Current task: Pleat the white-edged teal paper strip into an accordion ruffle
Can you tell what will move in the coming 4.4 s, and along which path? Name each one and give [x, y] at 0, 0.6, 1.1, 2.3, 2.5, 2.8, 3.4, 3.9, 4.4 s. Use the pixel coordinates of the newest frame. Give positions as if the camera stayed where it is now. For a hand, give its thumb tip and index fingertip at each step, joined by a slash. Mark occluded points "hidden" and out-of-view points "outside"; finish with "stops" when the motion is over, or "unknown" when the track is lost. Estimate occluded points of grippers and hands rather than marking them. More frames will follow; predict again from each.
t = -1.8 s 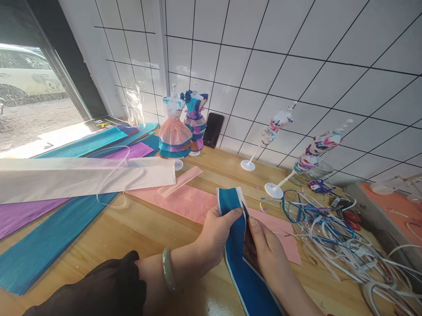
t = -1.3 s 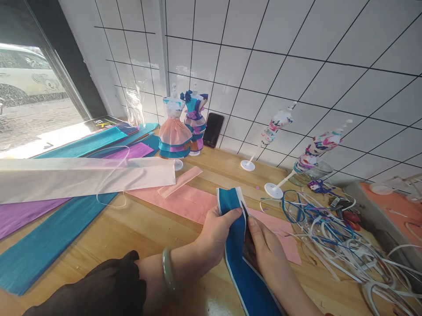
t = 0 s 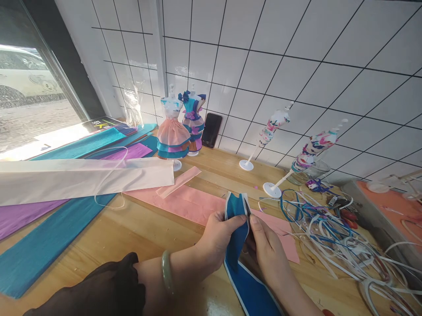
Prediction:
yellow and black cutting tool: [249, 221] [250, 221] [251, 220] [252, 222] [253, 223] [252, 227] [248, 231] stops
left hand: [248, 216]/[250, 224] [250, 217]/[251, 223] [252, 218]/[252, 229] [253, 221]/[253, 232] [254, 221]/[253, 232] [253, 214]/[252, 219] [248, 207]/[243, 218] [247, 207]/[246, 216] [246, 208]/[248, 214]
right hand: [249, 217]/[238, 217] [250, 217]/[239, 223] [255, 216]/[245, 231] [255, 214]/[244, 222] [255, 215]/[244, 223] [256, 215]/[246, 228] [252, 217]/[239, 224] [251, 219]/[240, 232] [251, 219]/[242, 234]

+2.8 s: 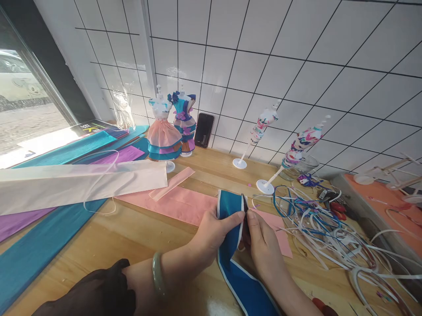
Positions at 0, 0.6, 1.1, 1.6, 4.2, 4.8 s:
white-edged teal paper strip: [236, 274] [231, 275] [230, 276] [230, 276] [237, 268] [212, 280]
yellow and black cutting tool: [246, 225] [242, 229] [242, 229] [242, 230] [307, 258] [307, 258]
left hand: [244, 212]/[244, 217] [239, 206]/[235, 217] [239, 206]/[238, 214] [238, 207]/[240, 212] [149, 163]/[151, 160] [105, 213]/[110, 204]
right hand: [248, 213]/[239, 226] [244, 216]/[232, 222] [243, 217]/[233, 231] [243, 217]/[235, 232] outside outside

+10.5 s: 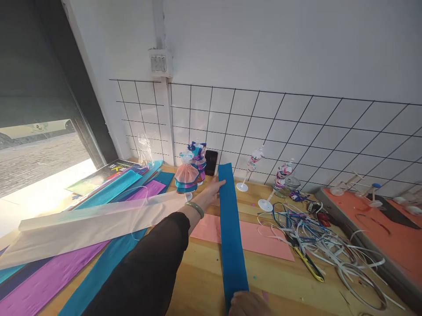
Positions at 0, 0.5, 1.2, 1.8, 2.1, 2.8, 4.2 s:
white-edged teal paper strip: [231, 230] [227, 230] [226, 239] [227, 239] [226, 239] [226, 235] [225, 233]
left hand: [227, 181]/[225, 177] [225, 226]/[223, 207] [234, 239]/[233, 220] outside/[221, 308] [227, 307]/[220, 309] [227, 302]/[223, 308] [223, 304]/[218, 307]

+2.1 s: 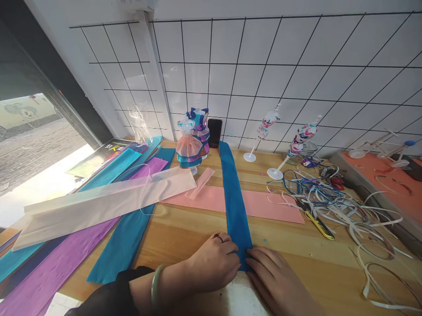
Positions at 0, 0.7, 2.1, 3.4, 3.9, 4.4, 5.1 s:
left hand: [239, 266]/[232, 268] [239, 263]/[235, 267] [235, 264]/[230, 266] [235, 261]/[247, 268] [237, 270]/[247, 269] [238, 269]/[247, 270] [233, 267]/[244, 264]
right hand: [253, 272]/[246, 263] [257, 271]/[251, 270] [260, 264]/[258, 273] [260, 268]/[258, 268] [259, 254]/[260, 261] [272, 279]/[256, 273] [261, 273]/[261, 281]

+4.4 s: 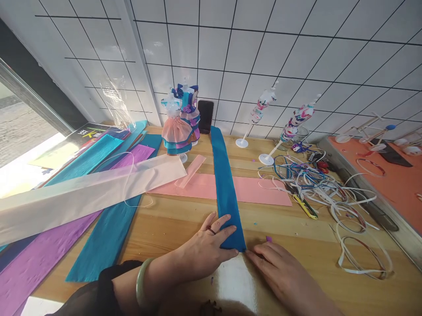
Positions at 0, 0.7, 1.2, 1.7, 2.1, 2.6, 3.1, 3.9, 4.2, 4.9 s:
white-edged teal paper strip: [226, 190] [225, 190] [225, 191] [225, 191] [224, 190] [224, 189] [222, 181] [222, 178] [227, 179] [227, 177]
left hand: [228, 254]/[237, 255] [224, 253]/[235, 249] [228, 257]/[232, 255] [227, 248]/[228, 252] [225, 243]/[226, 248] [225, 237]/[229, 241] [230, 208]/[229, 210] [228, 202]/[228, 205] [239, 203]/[245, 206] [240, 195]/[233, 199]
right hand: [261, 261]/[246, 256] [251, 256]/[250, 262] [249, 253]/[244, 255] [255, 249]/[252, 255] [256, 251]/[249, 245] [250, 246]/[243, 244] [247, 213]/[242, 211] [248, 209]/[247, 205] [273, 218]/[271, 212] [253, 205]/[251, 204]

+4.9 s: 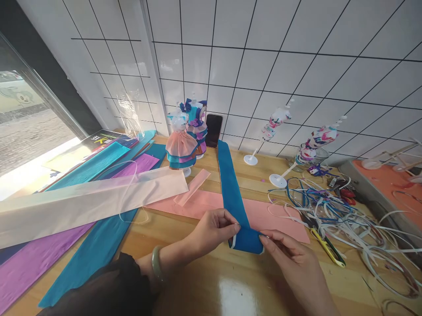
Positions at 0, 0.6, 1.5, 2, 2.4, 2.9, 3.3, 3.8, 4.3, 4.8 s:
left hand: [246, 226]/[237, 229] [243, 228]/[239, 229] [241, 229]/[238, 230] [239, 236]/[241, 235] [241, 234]/[240, 237] [244, 235]/[240, 223] [249, 255]/[249, 232] [244, 237]/[247, 233] [246, 237]/[247, 233] [242, 234]/[247, 238]
right hand: [262, 240]/[258, 237] [259, 236]/[256, 226] [265, 240]/[258, 235] [262, 235]/[261, 232] [261, 236]/[260, 232] [261, 238]/[260, 234] [259, 239]/[257, 234] [256, 241]/[255, 232] [258, 240]/[257, 233] [260, 239]/[259, 231]

